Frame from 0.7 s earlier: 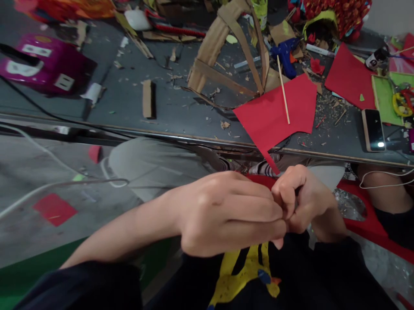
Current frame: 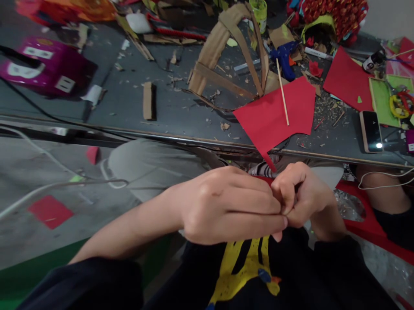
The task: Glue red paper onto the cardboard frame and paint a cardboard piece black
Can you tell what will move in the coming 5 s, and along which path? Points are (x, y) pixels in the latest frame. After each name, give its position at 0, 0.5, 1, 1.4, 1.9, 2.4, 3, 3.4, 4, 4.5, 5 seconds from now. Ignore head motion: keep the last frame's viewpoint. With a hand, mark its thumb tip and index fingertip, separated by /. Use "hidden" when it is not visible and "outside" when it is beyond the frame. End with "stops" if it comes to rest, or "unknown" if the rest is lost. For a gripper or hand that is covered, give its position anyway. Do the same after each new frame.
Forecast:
left hand: (272, 227)/(277, 233) (269, 227)/(276, 240) (278, 208)/(252, 214) (280, 208)/(269, 203) (280, 211)/(283, 201) (279, 209)/(280, 205) (280, 212)/(278, 207) (281, 211)/(281, 204) (284, 188)/(298, 175) (294, 176)/(301, 168) (283, 143)/(291, 137)
right hand: (275, 230)/(290, 218) (269, 237)/(287, 219) (271, 202)/(286, 199) (280, 196)/(287, 198) (276, 202)/(283, 207) (278, 201)/(282, 202) (277, 202)/(280, 207) (280, 202)/(281, 210) (286, 180)/(283, 210) (282, 171)/(284, 208) (281, 138)/(297, 172)

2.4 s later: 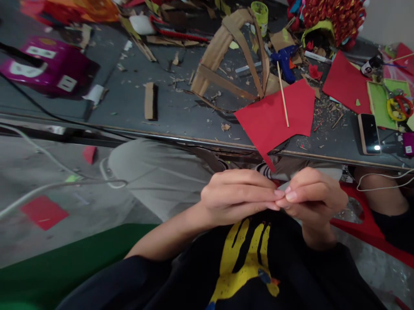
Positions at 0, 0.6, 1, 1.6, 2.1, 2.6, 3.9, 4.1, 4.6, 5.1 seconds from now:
left hand: (280, 208)/(280, 205) (280, 211)/(279, 206) (281, 210)/(282, 203) (285, 187)/(299, 175) (294, 176)/(301, 168) (284, 144)/(292, 138) (269, 99)/(272, 101) (280, 116)/(283, 109) (280, 120)/(286, 116) (279, 118)/(284, 115)
right hand: (279, 200)/(283, 201) (278, 201)/(281, 206) (280, 202)/(282, 209) (286, 181)/(283, 210) (282, 171)/(284, 208) (282, 139)/(297, 173) (307, 95)/(304, 120) (302, 111)/(300, 134) (297, 113)/(297, 133) (289, 117)/(296, 133)

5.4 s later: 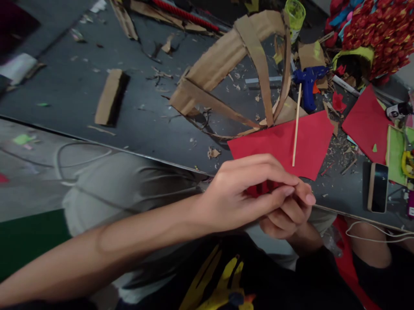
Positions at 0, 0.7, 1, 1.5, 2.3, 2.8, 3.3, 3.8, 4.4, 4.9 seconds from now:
left hand: (292, 188)/(298, 192) (283, 187)/(286, 191) (281, 184)/(283, 186) (281, 187)/(281, 187) (287, 180)/(281, 187) (287, 186)/(292, 187) (287, 187)/(291, 189) (291, 202)/(288, 201) (283, 191)/(288, 193) (279, 183)/(289, 182)
right hand: (308, 188)/(309, 206) (302, 182)/(292, 207) (299, 182)/(288, 206) (297, 179)/(285, 206) (298, 185)/(301, 187) (299, 188)/(307, 190) (298, 191)/(306, 197) (281, 203)/(281, 211) (284, 197)/(276, 202) (282, 190)/(271, 191)

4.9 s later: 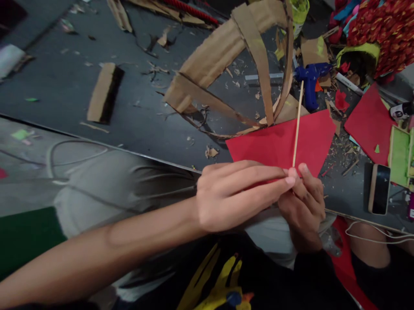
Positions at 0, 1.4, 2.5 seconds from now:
left hand: (279, 186)/(289, 185) (275, 160)/(279, 156) (274, 158)/(275, 161)
right hand: (282, 192)/(270, 193) (256, 178)/(255, 162) (249, 180)/(252, 160)

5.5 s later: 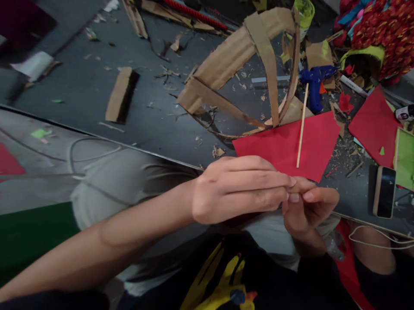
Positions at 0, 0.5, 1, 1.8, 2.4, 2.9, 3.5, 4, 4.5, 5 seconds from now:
right hand: (287, 198)/(304, 199) (287, 192)/(301, 195) (285, 193)/(296, 198) (288, 190)/(294, 210) (285, 184)/(280, 190) (365, 188)/(370, 186) (370, 192)/(385, 191) (384, 180)/(390, 176) unknown

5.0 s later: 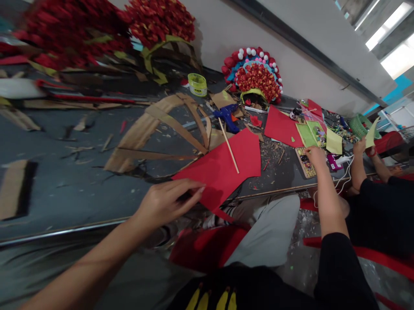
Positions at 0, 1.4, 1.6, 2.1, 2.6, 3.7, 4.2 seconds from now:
left hand: (196, 191)/(200, 187) (200, 190)/(203, 190) (201, 190)/(203, 189) (203, 190)/(204, 190) stops
right hand: (303, 153)/(306, 148) (308, 172)/(311, 168) (308, 167)/(310, 167) (308, 172)/(311, 168) (309, 166)/(312, 167) stops

